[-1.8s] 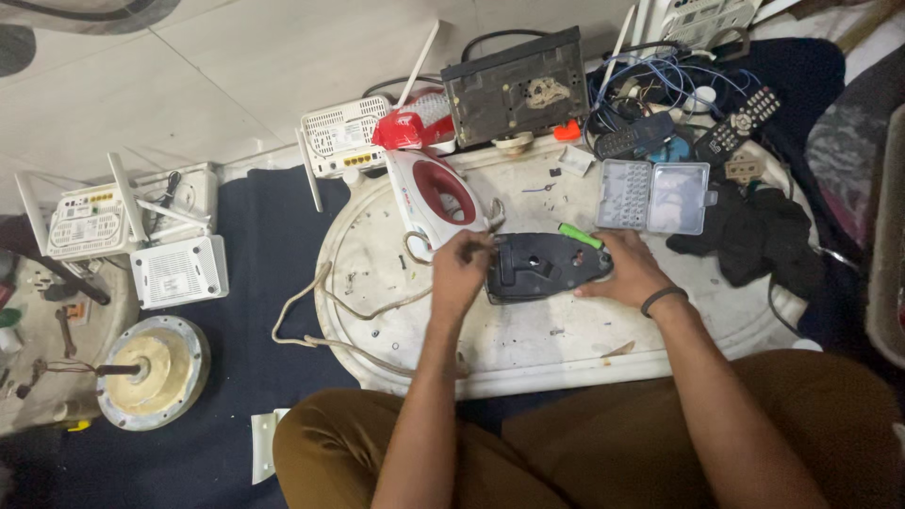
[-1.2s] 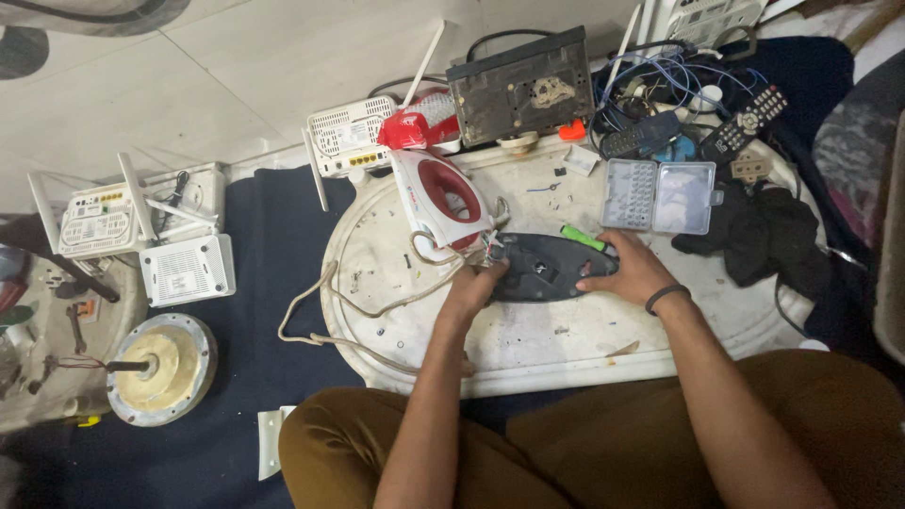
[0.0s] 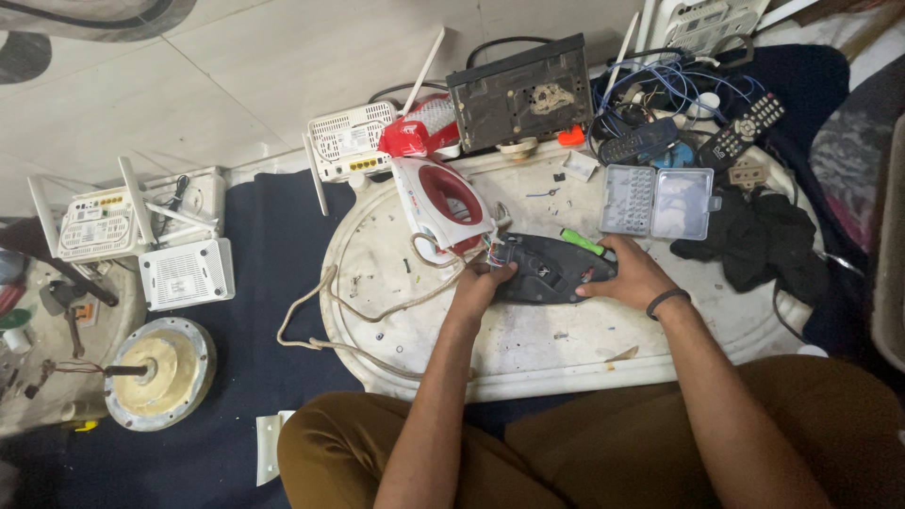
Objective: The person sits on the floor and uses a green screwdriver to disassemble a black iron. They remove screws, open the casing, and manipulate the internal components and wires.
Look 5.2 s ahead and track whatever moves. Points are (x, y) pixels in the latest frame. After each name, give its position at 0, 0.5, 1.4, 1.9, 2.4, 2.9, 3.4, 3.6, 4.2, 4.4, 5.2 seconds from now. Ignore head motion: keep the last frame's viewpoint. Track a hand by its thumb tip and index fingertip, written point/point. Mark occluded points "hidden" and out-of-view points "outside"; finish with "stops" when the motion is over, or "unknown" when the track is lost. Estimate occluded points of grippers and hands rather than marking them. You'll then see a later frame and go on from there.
black iron base cover: (549, 270) (549, 269) (472, 279) (501, 282) (537, 276) (533, 277) (535, 279) stops
green screwdriver: (583, 242) (583, 240) (507, 256) (537, 258) (572, 248) stops
left hand: (512, 266)/(506, 272) (513, 264)/(504, 265) (439, 273)/(432, 261) (464, 276)/(456, 259) (498, 275)/(490, 263) (493, 271)/(485, 263) (491, 269)/(491, 257) (492, 269)/(497, 253) (481, 258)/(487, 254) (478, 252)/(481, 255) (490, 264)/(487, 251)
right hand: (580, 295)/(600, 247) (579, 293)/(600, 248) (499, 307)/(524, 261) (527, 309)/(551, 264) (566, 301)/(587, 253) (565, 300)/(584, 252) (559, 292)/(584, 251) (559, 290)/(581, 260) (560, 288)/(574, 267) (560, 286)/(573, 266) (560, 279)/(574, 269)

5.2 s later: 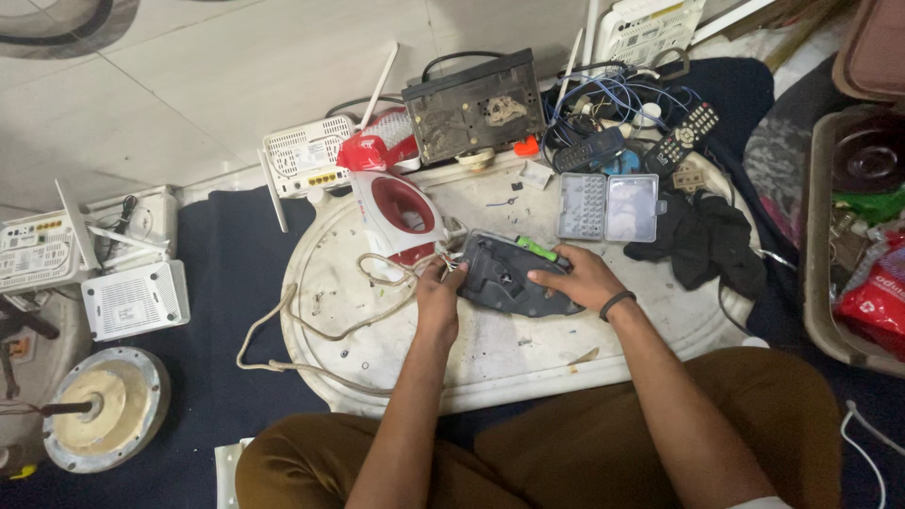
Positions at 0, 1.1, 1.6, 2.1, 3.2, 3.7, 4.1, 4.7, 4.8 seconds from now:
green screwdriver: (537, 249) (505, 261) (494, 267) (495, 270) (495, 273) (499, 269) (500, 265) stops
right hand: (531, 278)/(544, 267) (511, 314)/(509, 251) (518, 320)/(505, 246) (520, 326)/(504, 251) (521, 328)/(504, 255) (523, 317)/(503, 247) (524, 315)/(509, 243) stops

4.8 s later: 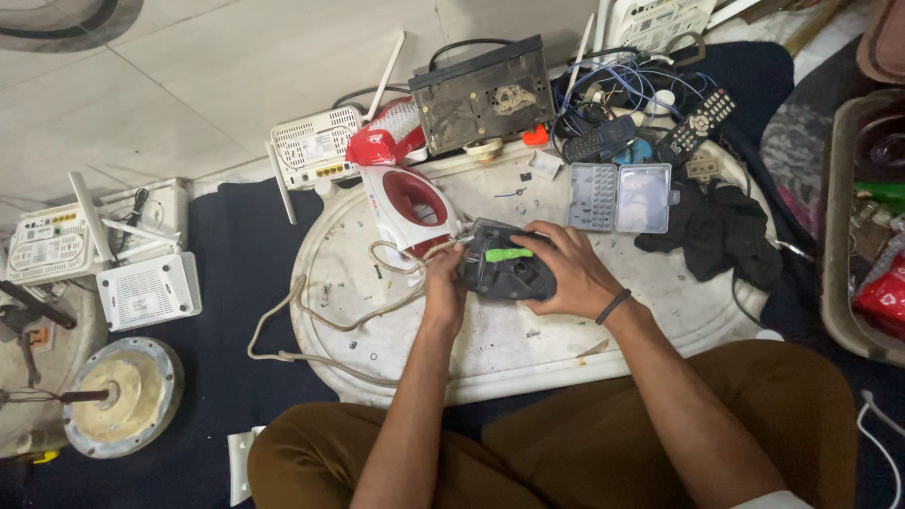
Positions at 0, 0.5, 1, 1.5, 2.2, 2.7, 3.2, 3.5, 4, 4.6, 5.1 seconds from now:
green screwdriver: (508, 253) (517, 246) (523, 238) (526, 238) (529, 236) (519, 251) (533, 233) (534, 241) (538, 240) (540, 240) (539, 247)
left hand: (456, 247)/(464, 243) (455, 256)/(466, 236) (460, 254)/(471, 231) (462, 258)/(466, 230) (464, 260)/(467, 230) (487, 257)/(470, 237) (483, 262)/(476, 234) (480, 273)/(480, 247) (484, 259)/(483, 243) (449, 238)/(445, 241) (462, 261)/(461, 241)
right hand: (530, 305)/(516, 239) (532, 304)/(524, 234) (533, 298)/(528, 232) (538, 295)/(531, 231) (541, 292)/(533, 230) (532, 300)/(524, 242) (528, 299)/(534, 222) (533, 301)/(538, 234) stops

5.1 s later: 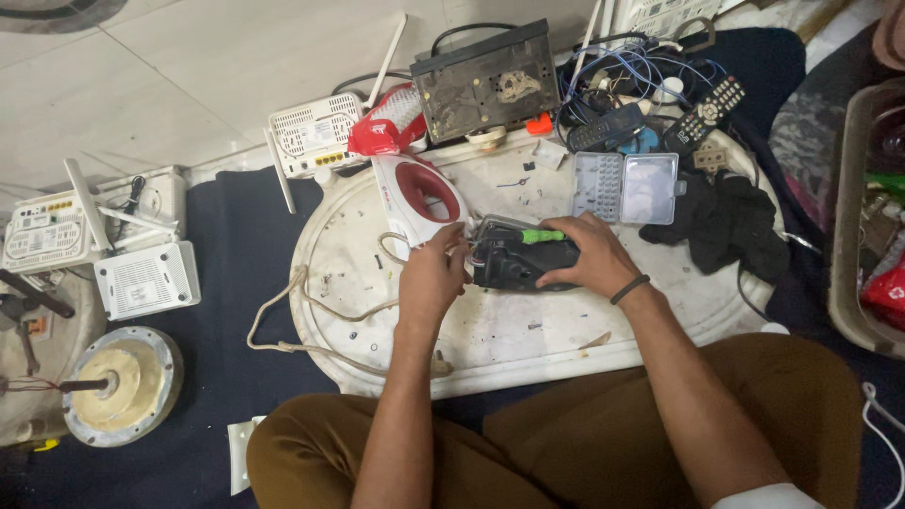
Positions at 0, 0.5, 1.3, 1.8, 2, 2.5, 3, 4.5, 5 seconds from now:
green screwdriver: (543, 236) (549, 223) (542, 227) (543, 225) (544, 225) (539, 247) (546, 247) (543, 222) (537, 212)
metal iron soleplate: hidden hidden hidden hidden (510, 211) (509, 231) (508, 230) (487, 211) (491, 212)
left hand: (464, 250)/(464, 229) (463, 256)/(459, 242) (471, 240)/(466, 259) (471, 254)/(468, 235) (470, 261)/(454, 233) (471, 266)/(456, 266) (477, 263)/(481, 261) (473, 249)/(483, 235) (485, 247)/(489, 235)
right hand: (541, 285)/(543, 225) (546, 274)/(549, 216) (540, 275)/(548, 221) (540, 274)/(550, 221) (540, 273)/(547, 218) (544, 272)/(542, 221) (546, 263)/(554, 233) (536, 268)/(542, 238) (532, 238)/(541, 225)

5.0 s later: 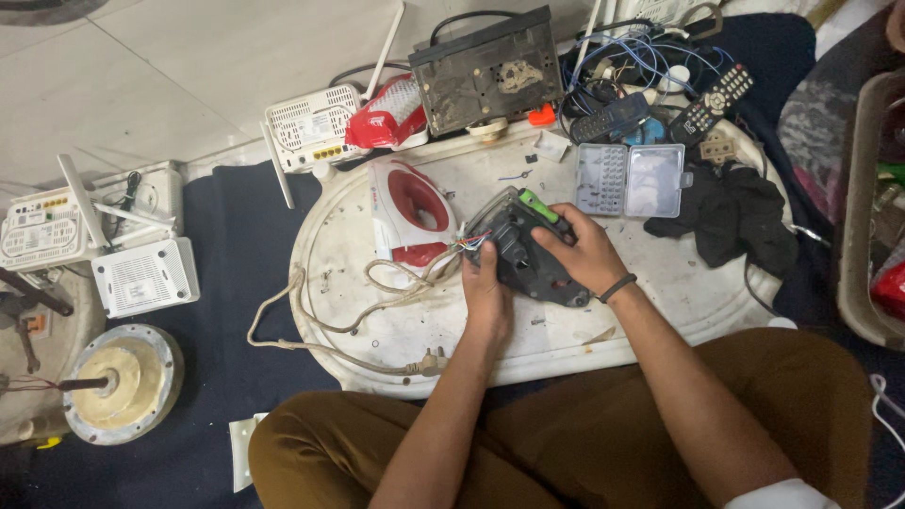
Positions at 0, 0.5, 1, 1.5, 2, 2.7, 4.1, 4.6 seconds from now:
black iron base cover: (527, 254) (528, 256) (529, 258) (529, 257) (517, 242) (517, 239) (527, 227) (537, 227)
green screwdriver: (539, 206) (546, 201) (539, 204) (540, 202) (513, 229) (525, 215) (536, 220) (552, 217)
metal iron soleplate: (492, 208) (495, 205) (495, 208) (495, 207) hidden hidden hidden (546, 275)
left hand: (485, 244)/(490, 231) (483, 250)/(488, 231) (479, 245)/(494, 228) (480, 243)/(497, 225) (470, 246)/(487, 227) (485, 250)/(481, 220) (510, 246)/(500, 221) (514, 250)/(507, 226)
right hand: (534, 234)/(544, 220) (542, 225)/(548, 215) (543, 226)/(546, 218) (543, 226)/(554, 207) (513, 287)/(527, 205) (518, 277)/(527, 203) (533, 266)/(553, 212) (546, 262)/(569, 209)

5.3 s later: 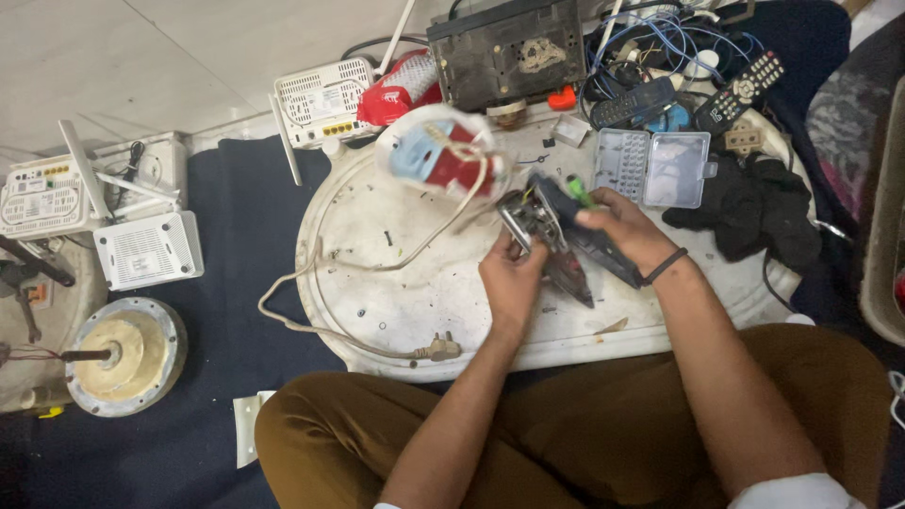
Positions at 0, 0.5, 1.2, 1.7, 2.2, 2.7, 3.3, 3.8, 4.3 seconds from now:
black iron base cover: (580, 230) (576, 229) (550, 240) (545, 243) (535, 252) (541, 267) stops
green screwdriver: (580, 192) (579, 195) (554, 197) (548, 207) (543, 206) (535, 201) (548, 200) stops
metal iron soleplate: (544, 247) (542, 244) (535, 257) (541, 271) hidden hidden hidden hidden hidden
left hand: (538, 239)/(531, 216) (536, 242)/(527, 219) (520, 243)/(514, 220) (518, 226)/(510, 223) (496, 236)/(488, 221) (494, 247)/(498, 230) (483, 238)/(502, 228) stops
right hand: (583, 220)/(581, 206) (572, 228)/(577, 205) (546, 260)/(560, 199) (541, 270)/(554, 211) (542, 246)/(550, 206) (548, 221)/(543, 218) stops

